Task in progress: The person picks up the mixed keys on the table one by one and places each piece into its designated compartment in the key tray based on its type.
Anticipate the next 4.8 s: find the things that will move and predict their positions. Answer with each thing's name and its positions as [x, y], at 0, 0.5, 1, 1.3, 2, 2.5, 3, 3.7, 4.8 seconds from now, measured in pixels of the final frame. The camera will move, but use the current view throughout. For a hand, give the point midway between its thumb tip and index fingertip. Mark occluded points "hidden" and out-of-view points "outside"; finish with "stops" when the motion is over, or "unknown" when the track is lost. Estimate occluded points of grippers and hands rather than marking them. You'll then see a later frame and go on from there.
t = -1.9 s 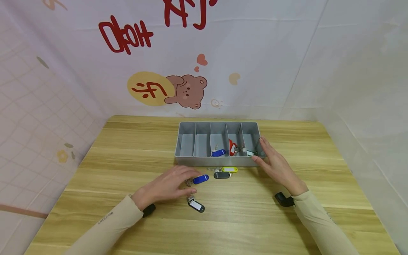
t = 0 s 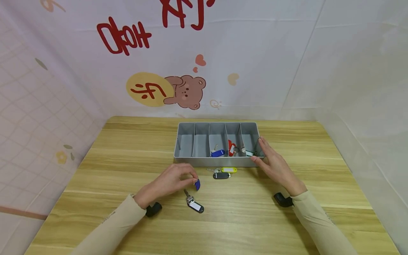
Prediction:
key with blue tag: [197, 184] [204, 177] [212, 169] [216, 163] [219, 151] stops
left hand: [197, 182] [203, 175] [212, 165] [216, 159] [221, 145] [221, 142] [218, 142] [203, 140] [183, 146]

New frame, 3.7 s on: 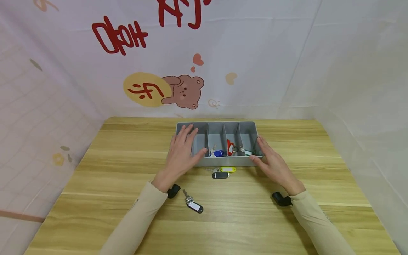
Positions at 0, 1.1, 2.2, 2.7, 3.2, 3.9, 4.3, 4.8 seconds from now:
key with black tag: [220, 175] [220, 175] [220, 175] [220, 175] [219, 176] [220, 177] [223, 176] [216, 167]
left hand: [202, 140] [181, 146] stops
right hand: [255, 148] [239, 167] [229, 174] [229, 176] [230, 176] [230, 177] [228, 174] [220, 164]

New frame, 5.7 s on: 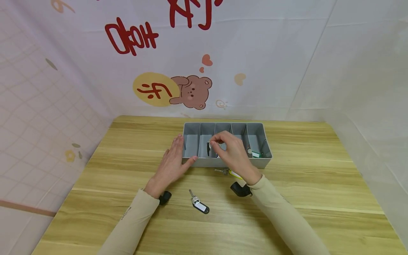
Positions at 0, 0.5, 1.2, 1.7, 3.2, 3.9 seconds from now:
right hand: [212, 144] [208, 142] [207, 143] [210, 140] [231, 173] [229, 175]

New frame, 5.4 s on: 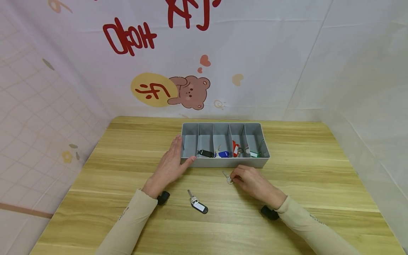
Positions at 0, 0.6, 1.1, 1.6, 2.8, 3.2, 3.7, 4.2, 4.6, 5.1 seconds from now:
key with yellow tag: [229, 179] [232, 178] [229, 177] [222, 171] [196, 149] [190, 146] [190, 148] stops
right hand: [234, 180] [232, 177] [229, 173] [222, 169] [193, 142] [188, 139] [188, 142] [190, 140] [202, 139] [222, 150]

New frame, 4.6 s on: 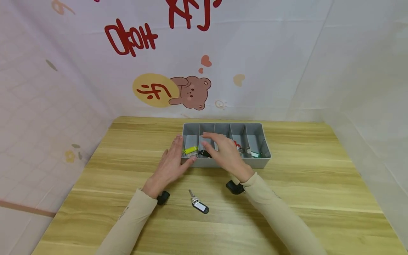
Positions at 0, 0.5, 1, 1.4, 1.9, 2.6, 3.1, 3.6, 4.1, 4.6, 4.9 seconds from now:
key with black, white-labelled tag: [199, 205] [199, 205] [199, 205] [199, 205] [199, 205] [199, 206] [199, 206] [188, 201] [194, 187] [199, 172] [202, 159]
left hand: [188, 147] [193, 156] [203, 175] [201, 191] [195, 200] [194, 203] [193, 202] [193, 196] [196, 184] [199, 169] [203, 155]
right hand: [203, 139] [222, 150] [244, 147] [257, 146] [260, 148] [260, 149] stops

